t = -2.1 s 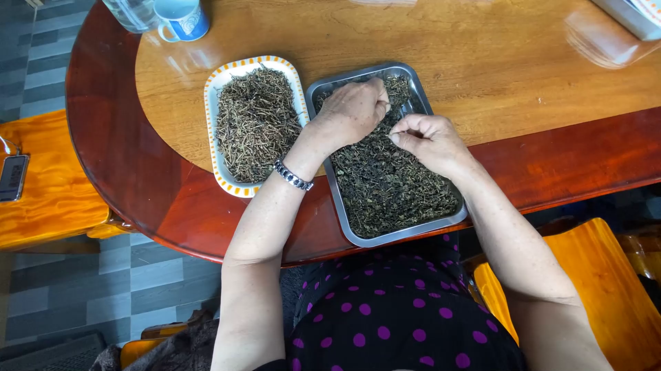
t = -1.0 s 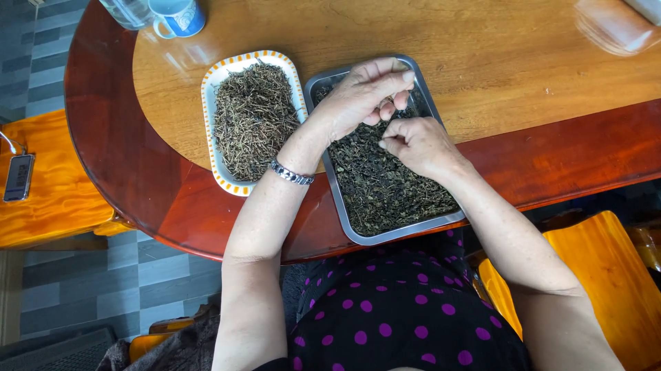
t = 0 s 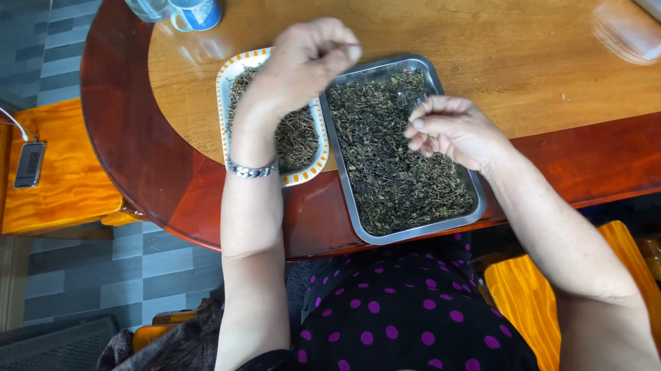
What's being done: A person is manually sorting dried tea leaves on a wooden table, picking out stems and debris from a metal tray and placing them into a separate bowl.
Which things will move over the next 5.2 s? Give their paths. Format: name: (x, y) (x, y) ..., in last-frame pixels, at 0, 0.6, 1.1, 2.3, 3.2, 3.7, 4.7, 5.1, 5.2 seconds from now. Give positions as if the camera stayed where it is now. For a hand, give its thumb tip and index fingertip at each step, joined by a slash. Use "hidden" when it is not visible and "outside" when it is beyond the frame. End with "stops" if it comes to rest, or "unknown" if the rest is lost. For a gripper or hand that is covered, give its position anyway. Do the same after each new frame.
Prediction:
left hand: (359, 52)/(358, 58) (269, 33)/(244, 1) (414, 172)/(434, 141) (410, 144)/(417, 139) (416, 119)/(432, 113) (432, 97)/(456, 80) (421, 131)/(431, 128) (431, 134)/(435, 136) (423, 123)/(427, 128)
right hand: (415, 124)/(412, 120) (280, 64)/(272, 53) (437, 136)/(443, 114) (454, 140)/(459, 127) (461, 137)/(463, 128) (403, 158)/(407, 153) (420, 145)/(420, 145) (425, 143)/(426, 143) (429, 145)/(430, 146)

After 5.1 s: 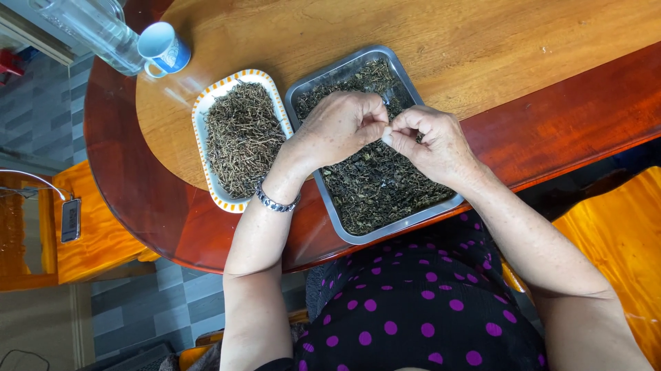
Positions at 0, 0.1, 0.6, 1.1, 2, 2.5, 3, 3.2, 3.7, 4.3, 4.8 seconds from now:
left hand: (385, 125)/(389, 127) (373, 117)/(377, 120) (196, 102)/(195, 83) (245, 92)/(228, 66) (330, 124)/(336, 103) (370, 148)/(377, 146) (370, 162)/(379, 149) (373, 160)/(381, 151) (370, 145)/(376, 138) (399, 134)/(396, 133) (390, 87)/(394, 82)
right hand: (387, 134)/(389, 134) (392, 135)/(393, 136) (378, 168)/(380, 136) (344, 203)/(312, 127) (366, 142)/(359, 132) (408, 136)/(402, 131) (421, 162)/(417, 154) (412, 168)/(410, 159) (416, 159)/(412, 154) (416, 160)/(416, 162) (408, 170)/(410, 171)

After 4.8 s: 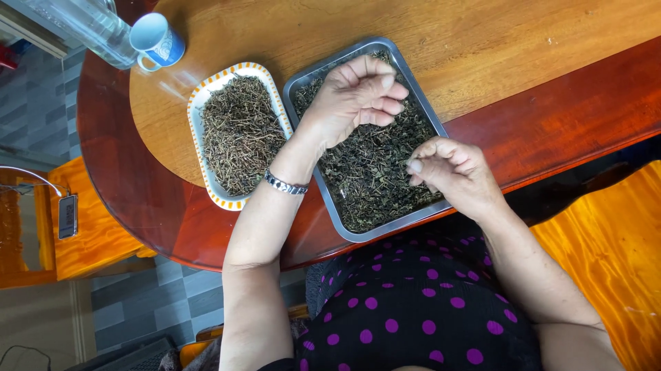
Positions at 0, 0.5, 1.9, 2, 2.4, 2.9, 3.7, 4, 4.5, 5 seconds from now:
small bunch of dried tea stems: hidden hidden hidden hidden hidden (400, 158) hidden hidden (383, 159) hidden
left hand: (391, 81)/(395, 76) (381, 138)/(383, 131) (388, 109)/(388, 118) (384, 111)/(383, 117) (377, 143)/(381, 142) (382, 156)/(391, 141) (363, 123)/(358, 120) (373, 161)/(378, 152) (374, 160)/(376, 154) (358, 132)/(362, 128)
right hand: (410, 167)/(412, 168) (411, 161)/(403, 171) (394, 178)/(397, 172) (384, 191)/(393, 177) (393, 183)/(399, 180) (408, 161)/(410, 168) (395, 164)/(389, 151) (396, 165)/(394, 156) (394, 159)/(390, 158) (408, 154)/(411, 142)

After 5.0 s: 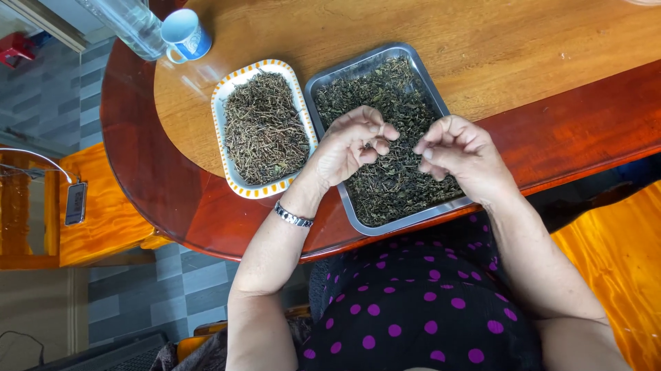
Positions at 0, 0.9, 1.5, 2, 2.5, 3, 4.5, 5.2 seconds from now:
left hand: (380, 129)/(383, 124) (394, 154)/(401, 150) (380, 118)/(383, 123) (386, 168)/(396, 160) (382, 172)/(387, 164) (384, 172)/(390, 158) (393, 162)/(392, 160) (383, 136)/(381, 140)
right hand: (426, 152)/(430, 140) (407, 173)/(404, 156) (407, 167)/(403, 165) (413, 150)/(415, 154) (423, 170)/(418, 173) (416, 156)/(412, 151) (414, 159)/(413, 160) (420, 152)/(419, 146)

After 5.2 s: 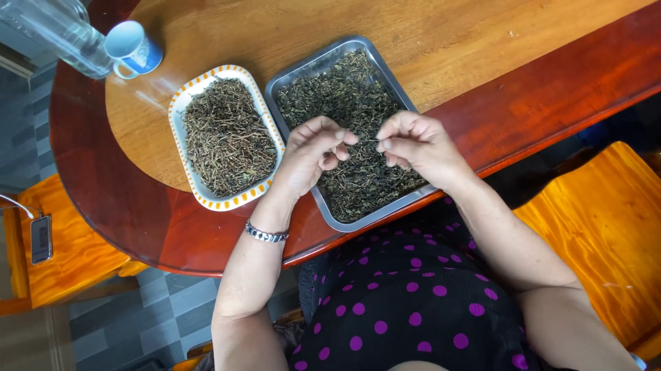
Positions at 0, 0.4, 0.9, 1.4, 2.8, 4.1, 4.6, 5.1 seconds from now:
small bunch of dried tea stems: (372, 141) (377, 139) (383, 137) (389, 135) (388, 138) hidden (358, 148) (298, 123)
left hand: (345, 132)/(343, 135) (343, 140)/(339, 132) (353, 134)/(352, 125) (353, 148)/(359, 141) (342, 125)/(342, 126) (362, 154)/(365, 149) (341, 111)/(375, 122) (264, 94)/(305, 83)
right hand: (384, 144)/(382, 137) (368, 152)/(370, 152) (384, 140)/(384, 148) (391, 124)/(389, 132) (390, 136)/(389, 130) (384, 139)/(386, 151) (350, 115)/(345, 124) (369, 72)/(367, 70)

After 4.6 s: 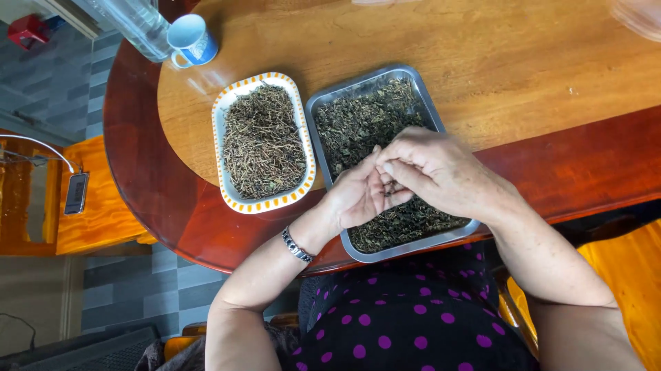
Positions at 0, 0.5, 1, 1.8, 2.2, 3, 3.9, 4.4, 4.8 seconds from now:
small bunch of dried tea stems: (388, 188) (334, 151) hidden hidden hidden hidden hidden hidden hidden
left hand: (378, 145)/(410, 162) (308, 118)/(349, 113) (327, 117)/(318, 97) (398, 144)/(400, 148) (378, 131)/(382, 125) (363, 127)/(366, 134) (372, 128)/(375, 119) (358, 109)/(363, 104) (333, 100)/(341, 97)
right hand: (387, 160)/(381, 166) (414, 113)/(413, 111) (439, 99)/(434, 100) (433, 104)/(431, 109) (422, 112)/(421, 109) (393, 144)/(386, 142) (408, 105)/(407, 102) (396, 95)/(388, 94) (346, 139)/(352, 129)

